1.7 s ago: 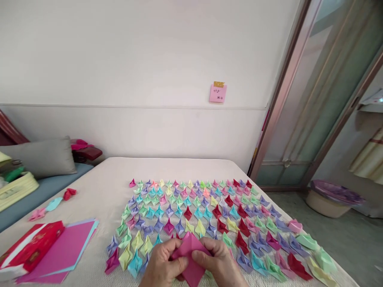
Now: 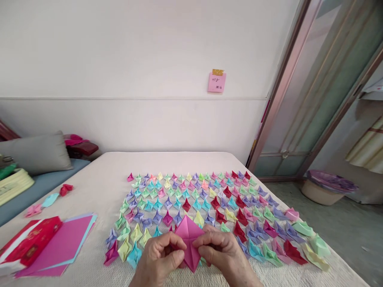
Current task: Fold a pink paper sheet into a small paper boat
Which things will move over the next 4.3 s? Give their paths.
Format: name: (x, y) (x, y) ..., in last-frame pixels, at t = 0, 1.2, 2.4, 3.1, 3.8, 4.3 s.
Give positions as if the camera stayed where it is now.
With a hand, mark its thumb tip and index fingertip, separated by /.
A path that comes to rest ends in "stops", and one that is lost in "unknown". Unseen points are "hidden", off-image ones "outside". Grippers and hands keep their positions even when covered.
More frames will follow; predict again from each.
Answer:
folded pink origami paper: (189, 242) (190, 233) (190, 237) (185, 232) (189, 235) (190, 234)
left hand: (185, 251)/(185, 248) (197, 253)/(199, 265) (195, 245)/(198, 257) (188, 242)/(189, 253) (192, 245)/(195, 261) (194, 246)/(196, 260)
right hand: (198, 248)/(192, 250) (193, 241)/(192, 243) (199, 228)/(196, 222) (204, 221)/(199, 241) (190, 238)/(191, 245) (189, 238)/(191, 248)

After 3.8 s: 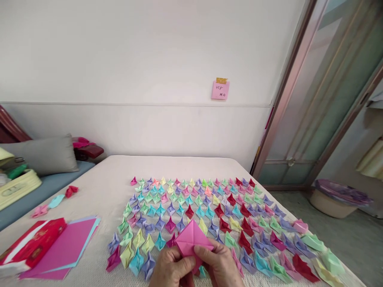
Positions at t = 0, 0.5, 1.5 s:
left hand: (196, 254)/(198, 271) (198, 254)/(200, 270) (185, 238)/(186, 253)

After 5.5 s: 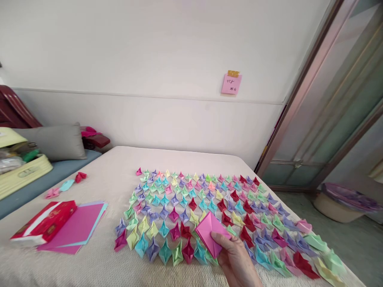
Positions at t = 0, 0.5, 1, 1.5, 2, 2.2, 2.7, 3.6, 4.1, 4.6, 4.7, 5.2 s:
folded pink origami paper: (212, 233) (211, 233) (212, 229) (209, 228) (205, 235) (202, 240) (198, 248) (197, 256) (203, 244) (201, 248) stops
right hand: (211, 231)/(210, 231) (210, 231)/(210, 232) (212, 228)/(215, 233) (208, 227)/(212, 237) (204, 235)/(205, 240) (205, 231)/(203, 230) (206, 233)/(207, 233) (194, 249)/(188, 246) (200, 242)/(200, 248) (208, 238)/(202, 237) (208, 240)/(203, 240) (209, 246)/(202, 247)

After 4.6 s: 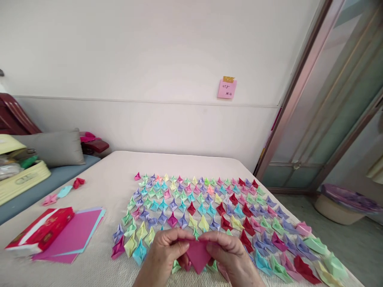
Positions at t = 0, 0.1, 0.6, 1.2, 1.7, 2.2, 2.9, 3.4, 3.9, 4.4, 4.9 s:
left hand: (192, 239)/(196, 243) (190, 240)/(195, 245) (193, 250)/(194, 244) (194, 243)/(190, 224) (199, 257)/(197, 250) (198, 248)/(195, 259) (198, 254)/(197, 264) (200, 257)/(195, 262) (199, 248)/(193, 257) (199, 251)/(194, 256) (195, 247)/(192, 253)
right hand: (205, 242)/(199, 242) (206, 245)/(201, 245) (207, 251)/(199, 252) (206, 248)/(202, 244) (200, 248)/(203, 259) (202, 252)/(204, 257) (203, 252)/(205, 260) (202, 253)/(206, 269) (205, 249)/(209, 265) (204, 249)/(205, 264) (206, 247)/(206, 261)

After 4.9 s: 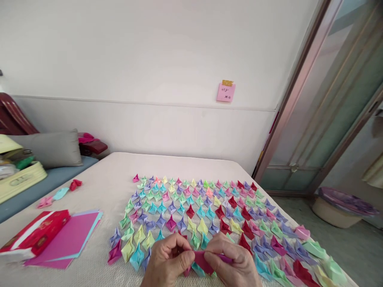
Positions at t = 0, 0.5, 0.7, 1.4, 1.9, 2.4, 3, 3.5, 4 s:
folded pink origami paper: (202, 261) (204, 270) (203, 266) (194, 252) (192, 247) (190, 245) (195, 250) (193, 249) (200, 254)
left hand: (194, 251)/(191, 258) (200, 257)/(194, 268) (196, 250)/(198, 259) (209, 263)/(209, 270) (203, 257)/(203, 264) (195, 253)/(198, 249) (194, 253)/(201, 252) (190, 252)/(197, 254) (192, 246)/(197, 243)
right hand: (205, 252)/(205, 266) (201, 259)/(205, 273) (204, 254)/(207, 266) (202, 245)/(204, 256) (208, 241)/(211, 258) (210, 248)/(205, 247) (205, 253)/(204, 257) (202, 255)/(199, 256) (204, 250)/(206, 260)

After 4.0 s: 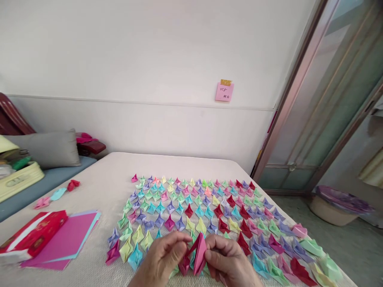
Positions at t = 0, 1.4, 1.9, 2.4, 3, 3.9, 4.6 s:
folded pink origami paper: (198, 253) (192, 252) (194, 252) (193, 262) (190, 262) (185, 254) (187, 245)
left hand: (189, 245)/(194, 242) (192, 248)/(184, 257) (195, 253)/(184, 248) (192, 245)/(193, 254) (187, 239)/(186, 252) (182, 232)/(180, 246) (191, 241)/(190, 255)

